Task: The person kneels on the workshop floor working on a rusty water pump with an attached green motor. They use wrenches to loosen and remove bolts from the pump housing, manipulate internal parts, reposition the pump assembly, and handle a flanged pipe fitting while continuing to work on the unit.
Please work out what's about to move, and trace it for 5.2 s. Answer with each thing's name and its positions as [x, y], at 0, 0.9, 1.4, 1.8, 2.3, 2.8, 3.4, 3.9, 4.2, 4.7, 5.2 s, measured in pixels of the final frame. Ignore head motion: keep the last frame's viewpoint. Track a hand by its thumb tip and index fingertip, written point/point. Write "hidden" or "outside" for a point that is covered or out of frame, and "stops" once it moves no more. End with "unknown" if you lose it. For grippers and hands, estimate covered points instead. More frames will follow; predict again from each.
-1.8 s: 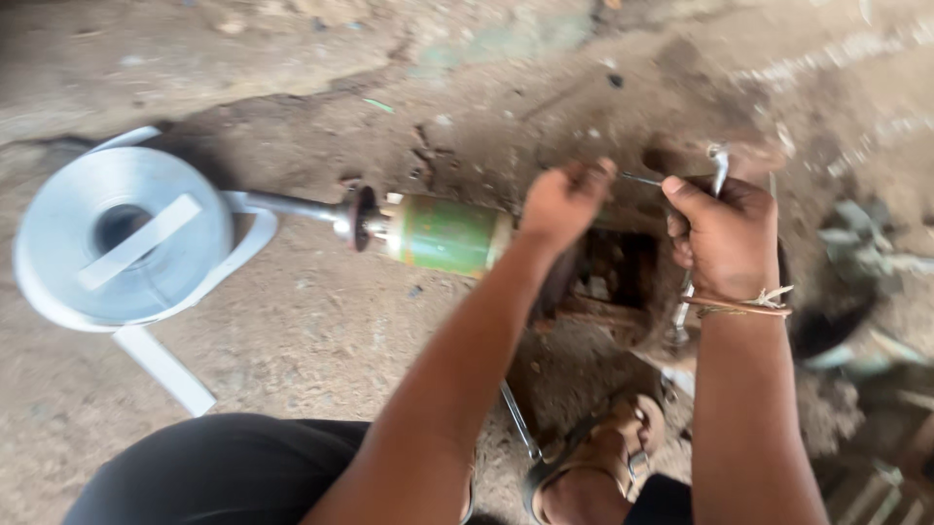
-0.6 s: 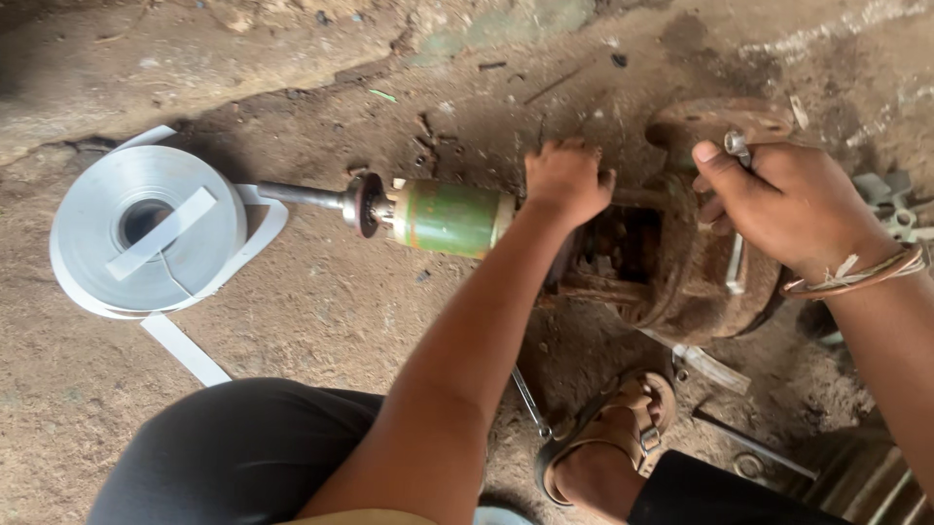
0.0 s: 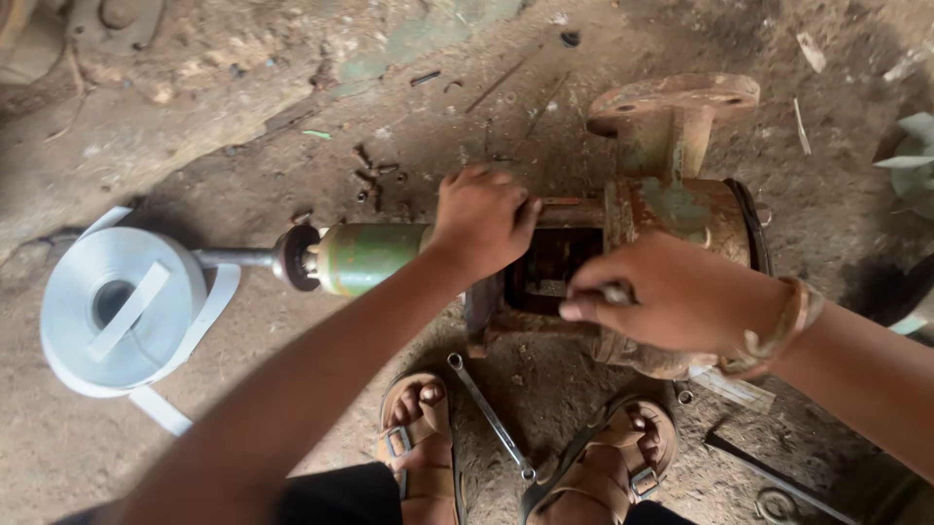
rusty water pump with green rotor: [562, 265] [577, 256] [561, 231] [572, 226] [599, 252] [611, 225] [605, 265] [608, 263] [611, 248] [620, 236] [598, 251]
long silver ring wrench: [610, 293] [611, 380] [592, 258] [598, 301] [600, 344] [590, 271] [558, 355] [583, 323] [569, 287] [561, 250] [662, 309]
left hand: [532, 211]/[514, 209] [528, 248]/[516, 214] [535, 227]/[509, 234] [534, 233]/[491, 247] [547, 244]/[537, 235] [572, 213]/[546, 213] [565, 219]/[548, 220] [575, 217]/[541, 212] [572, 215]/[546, 208] [558, 201]/[534, 201] [532, 214]/[517, 219]
right hand: [578, 318]/[593, 323] [599, 392]/[589, 361] [555, 281]/[560, 288] [561, 309]/[563, 299] [573, 335]/[571, 326] [554, 273]/[562, 274] [541, 359]/[535, 342] [551, 321]/[543, 315] [542, 290]/[538, 288] [531, 267]/[532, 263] [646, 320]/[629, 316]

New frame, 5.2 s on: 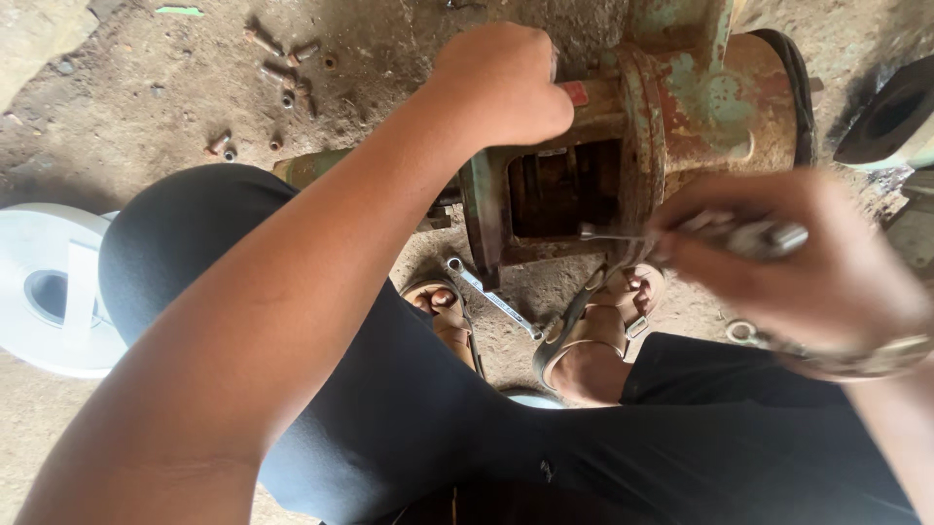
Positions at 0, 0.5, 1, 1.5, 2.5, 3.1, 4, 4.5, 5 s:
rusty water pump with green rotor: [613, 153] [615, 161] [600, 131] [577, 137] [578, 131] [707, 140] [582, 124] [565, 147] [554, 131]
long silver ring wrench: [693, 236] [804, 44] [762, 6] [722, 4] [713, 9] [717, 20] outside [518, 8] [503, 8]
thin metal pin tool: [555, 61] hidden hidden hidden hidden hidden hidden [448, 6] hidden
left hand: [529, 109]/[511, 114] [519, 151]/[511, 129] [514, 214]/[516, 213] [490, 216]/[498, 215] [498, 192]/[497, 179] [642, 21]/outside [518, 30]/[503, 21] [501, 50]/[489, 53] [510, 41]/[483, 35]
right hand: [677, 249]/[658, 243] [849, 21]/[834, 22] [660, 88]/[678, 74] [643, 86]/[661, 54] [636, 73]/[655, 56] [710, 3]/outside [530, 199]/[537, 197] [489, 226]/[511, 245] [479, 214]/[504, 239]

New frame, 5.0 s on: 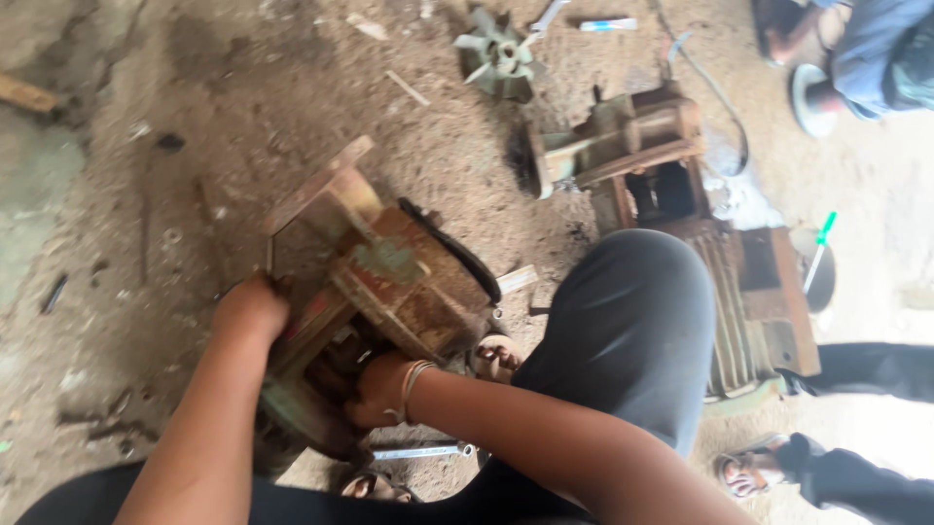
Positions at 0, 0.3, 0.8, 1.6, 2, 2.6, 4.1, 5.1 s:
rusty water pump with green rotor: [358, 314] [360, 305] [356, 304] [358, 309] [362, 310] [343, 351] [361, 330] [386, 299]
long silver ring wrench: [270, 265] [267, 266] [265, 263] [272, 266] [273, 263] [225, 223] [414, 364] [370, 335]
thin metal pin tool: hidden hidden hidden hidden [223, 291] [248, 345] hidden hidden
left hand: [289, 281]/[271, 287] [284, 278]/[267, 286] [282, 277]/[263, 285] [290, 278]/[270, 281] [286, 283]/[274, 282] [233, 230]/[265, 249] [363, 280]/[336, 299] [367, 278]/[356, 280]
right hand: [348, 408]/[386, 405] [346, 408]/[380, 405] [343, 406]/[373, 400] [350, 408]/[382, 404] [358, 408]/[384, 405] [312, 327]/[327, 323] [389, 381]/[382, 371] [350, 363]/[348, 359]

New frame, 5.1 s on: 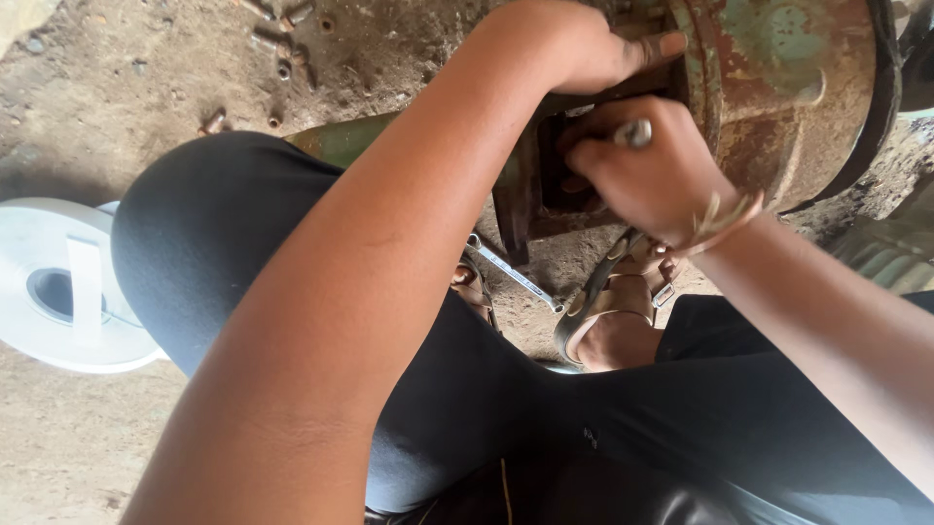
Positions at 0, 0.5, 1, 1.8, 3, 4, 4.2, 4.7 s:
rusty water pump with green rotor: [686, 102] [649, 125] [657, 106] [580, 150] [623, 136] [664, 146] [656, 118] [630, 66]
long silver ring wrench: [628, 134] [630, 246] [627, 162] [796, 120] hidden [906, 32] outside outside
left hand: [655, 56]/[614, 53] [674, 46]/[602, 47] [661, 29]/[596, 50] [516, 28]/[496, 15] [492, 2]/outside [517, 64]/[443, 21] [512, 45]/[445, 10] [516, 25]/[461, 26]
right hand: [580, 150]/[573, 144] [597, 242]/[583, 223] [587, 176]/[572, 164] [852, 23]/[811, 20] unknown

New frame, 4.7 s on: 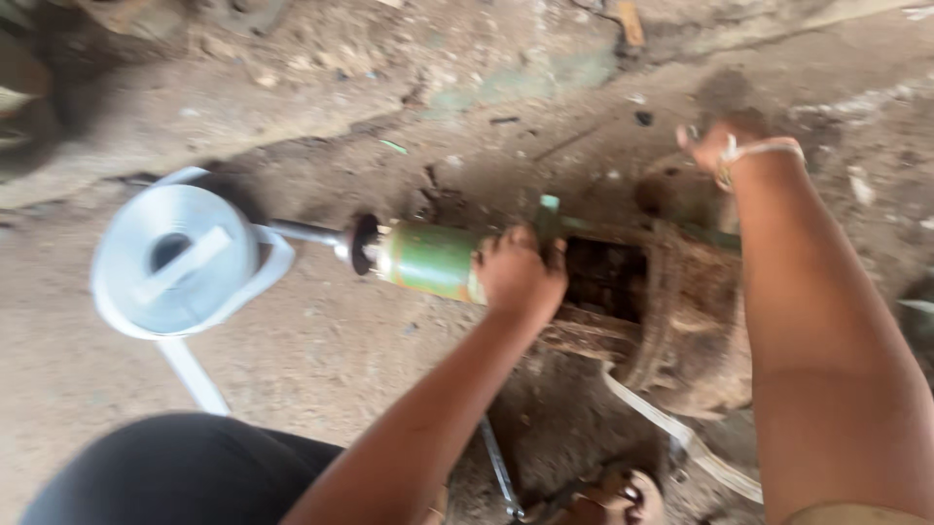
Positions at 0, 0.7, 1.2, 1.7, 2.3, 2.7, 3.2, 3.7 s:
rusty water pump with green rotor: [620, 292] [623, 376] [611, 448] [571, 465] [566, 449] [554, 458] [576, 418] [586, 430]
long silver ring wrench: [690, 136] [831, 288] [745, 441] outside [729, 484] [734, 486] [764, 509] outside
left hand: [557, 243]/[525, 233] [554, 368]/[532, 338] [522, 423]/[499, 404] [491, 457]/[479, 432] [396, 346]/[391, 358] [336, 351]/[388, 341] [416, 272]/[449, 297] [540, 234]/[494, 223]
right hand: [679, 130]/[711, 144] [801, 261]/[853, 298] [733, 424]/[768, 407] [631, 477]/[690, 490] [651, 394]/[686, 414] [685, 457]/[679, 438] [723, 429]/[720, 421] [798, 465]/[780, 465]

